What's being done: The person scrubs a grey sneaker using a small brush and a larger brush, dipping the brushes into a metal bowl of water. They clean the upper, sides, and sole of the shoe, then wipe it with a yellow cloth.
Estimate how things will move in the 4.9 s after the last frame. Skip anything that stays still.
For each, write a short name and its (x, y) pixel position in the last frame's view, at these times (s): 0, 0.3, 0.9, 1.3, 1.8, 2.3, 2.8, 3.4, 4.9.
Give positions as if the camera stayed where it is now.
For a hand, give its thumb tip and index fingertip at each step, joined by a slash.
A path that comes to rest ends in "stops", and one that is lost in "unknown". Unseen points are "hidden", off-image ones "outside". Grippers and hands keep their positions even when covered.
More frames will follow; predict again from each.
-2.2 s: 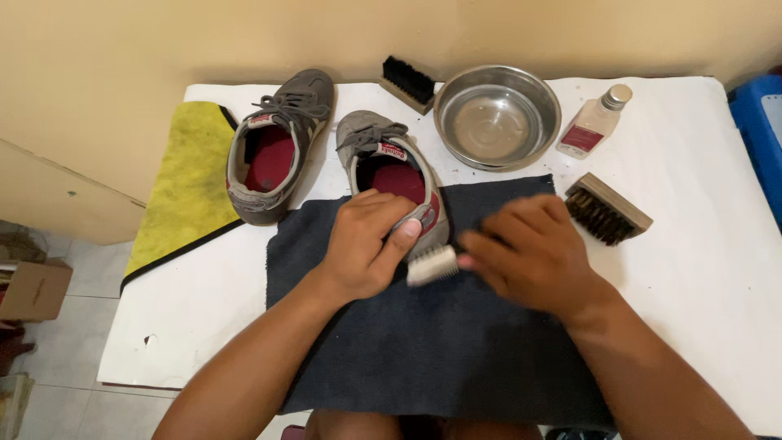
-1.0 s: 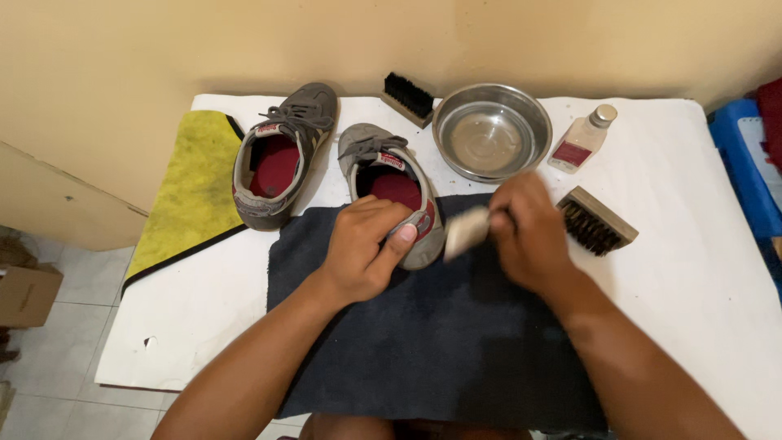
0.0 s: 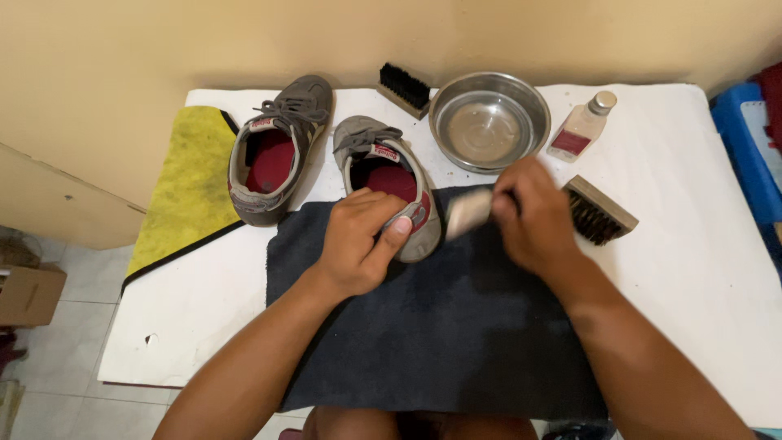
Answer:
small white brush with black handle: (474, 210) (466, 222) (442, 249) (471, 202) (472, 212) (463, 214) (455, 239) (458, 231) (490, 213)
right hand: (493, 201)/(498, 194) (470, 220)/(479, 211) (453, 241)/(466, 222) (490, 195)/(502, 187) (490, 205)/(503, 194) (479, 206)/(494, 195) (466, 228)/(473, 214) (469, 220)/(482, 206) (524, 218)/(486, 212)

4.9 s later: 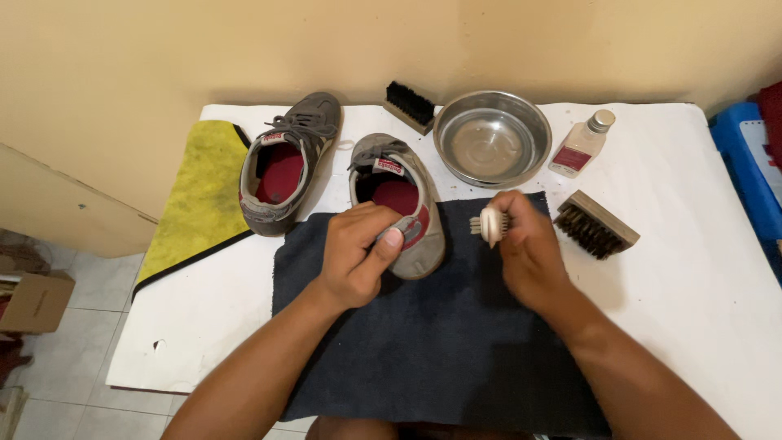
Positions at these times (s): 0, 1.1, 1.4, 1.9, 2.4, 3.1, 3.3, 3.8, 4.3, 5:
grey sneaker with red insole: (396, 200) (407, 204) (399, 207) (397, 216) (376, 192) (394, 205) (395, 210) (379, 205) (432, 191) (459, 269)
small white brush with black handle: (492, 225) (503, 189) (510, 187) (484, 216) (499, 207) (510, 199) (512, 193) (509, 197) (567, 240) (580, 269)
left hand: (397, 230)/(407, 245) (415, 242)/(419, 257) (385, 240)/(399, 250) (347, 260)/(370, 268) (438, 300)/(422, 294) (451, 305)/(434, 294) (451, 301)/(437, 292) (413, 281)/(403, 258) (405, 289)/(399, 254) (394, 326)/(406, 305)
right hand: (526, 230)/(490, 224) (459, 239)/(479, 234) (500, 208)/(488, 217) (488, 214)/(482, 229) (499, 209)/(483, 218) (509, 205)/(488, 216) (511, 202)/(492, 212) (510, 202)/(491, 214) (539, 227)/(527, 208) (558, 255)/(563, 206)

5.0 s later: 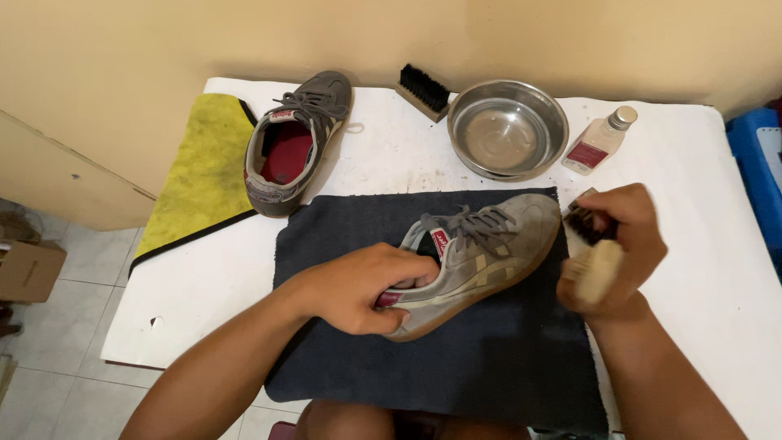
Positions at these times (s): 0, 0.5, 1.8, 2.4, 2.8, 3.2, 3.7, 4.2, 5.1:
small white brush with black handle: (596, 269) (486, 265) (459, 283) (428, 301) (433, 307) (433, 301) (466, 275) (478, 266) (448, 296)
left hand: (401, 316)/(415, 295) (427, 291)/(414, 301) (436, 321)/(424, 308) (414, 343)/(412, 304) (415, 339)/(423, 308) stops
right hand: (575, 253)/(582, 204) (501, 286)/(509, 237) (464, 293)/(489, 254) (441, 319)/(465, 280) (445, 323)/(472, 286) (443, 317)/(471, 280) (478, 293)/(502, 257) (488, 284)/(519, 247) (465, 317)/(481, 272)

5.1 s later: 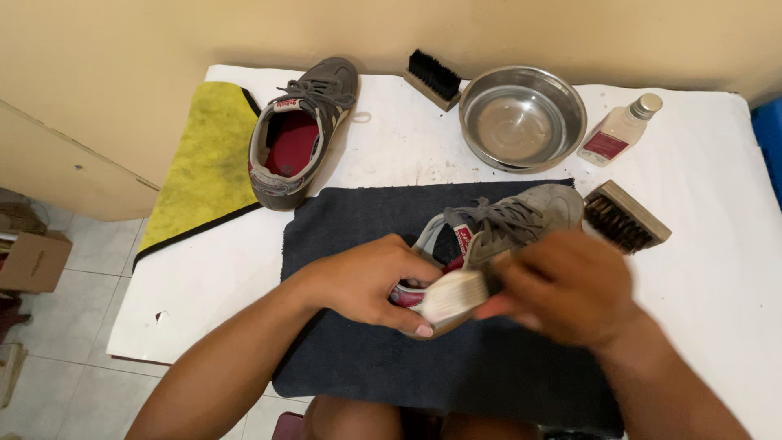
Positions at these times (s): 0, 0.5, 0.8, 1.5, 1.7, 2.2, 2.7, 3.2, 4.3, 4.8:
small white brush with black handle: (462, 293) (445, 299) (496, 268) (482, 275) (497, 270) (525, 226) (461, 251) (499, 225) (442, 307) (455, 295)
left hand: (434, 336)/(422, 306) (432, 335)/(430, 308) (434, 333)/(430, 307) (434, 333)/(424, 303) (434, 335)/(429, 309) (449, 295)/(411, 292) (450, 296)/(428, 301) (435, 308)/(430, 305) (420, 320)/(435, 304) (429, 326)/(424, 306)
right hand: (480, 315)/(497, 269) (461, 315)/(482, 276) (513, 288)/(537, 241) (491, 294)/(518, 255) (514, 289)/(538, 242) (539, 247)/(551, 213) (457, 275)/(495, 236) (508, 247)/(526, 220) (465, 314)/(473, 284) (486, 301)/(489, 271)

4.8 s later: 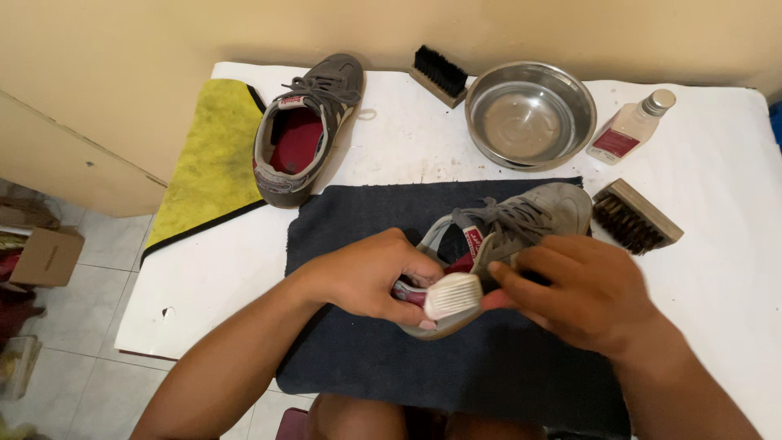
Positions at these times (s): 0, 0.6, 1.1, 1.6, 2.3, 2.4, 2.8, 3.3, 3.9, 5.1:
grey sneaker with red insole: (492, 249) (491, 248) (492, 248) (493, 249) (477, 256) stops
small white brush with black handle: (459, 295) (485, 276) (450, 303) (465, 287) (520, 228) (509, 236) (522, 246) (507, 226) (508, 213) (503, 222)
left hand: (433, 325)/(429, 306) (436, 328)/(428, 301) (429, 321)/(434, 305) (435, 325)/(431, 303) (451, 275)/(409, 282) (453, 290)/(465, 266) (447, 287)/(458, 287) (445, 284)/(476, 267) (447, 283)/(460, 282) (436, 282)/(469, 254)
right hand: (491, 301)/(494, 271) (517, 289)/(525, 253) (476, 313)/(483, 280) (489, 291)/(496, 264) (553, 237)/(547, 219) (536, 229)/(545, 218) (544, 243)/(555, 226) (525, 229)/(552, 209) (527, 219)/(554, 200) (526, 223)/(554, 209)

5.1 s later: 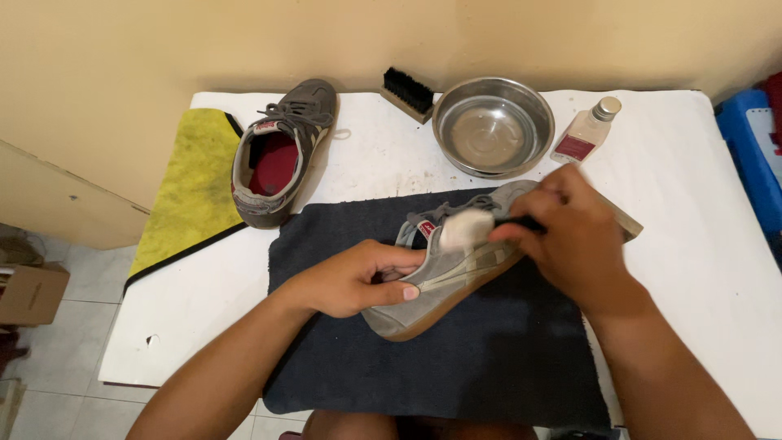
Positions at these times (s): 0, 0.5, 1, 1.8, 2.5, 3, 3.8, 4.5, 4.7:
small white brush with black handle: (473, 229) (458, 260) (490, 224) (472, 249) (500, 228) (478, 254) (494, 232) (495, 222) (501, 215)
left hand: (413, 291)/(442, 261) (414, 292)/(444, 259) (418, 294)/(435, 289) (418, 294)/(436, 286) (419, 294)/(423, 293) (414, 288)/(445, 257) (411, 290)/(439, 261) (420, 299)/(445, 266) (422, 299)/(440, 249)
right hand: (494, 228)/(519, 213) (475, 256)/(495, 238) (507, 224)/(533, 210) (492, 252)/(510, 227) (517, 226)/(538, 212) (493, 247)/(518, 226) (511, 231)/(541, 211) (514, 220)/(536, 208) (519, 215)/(537, 203)

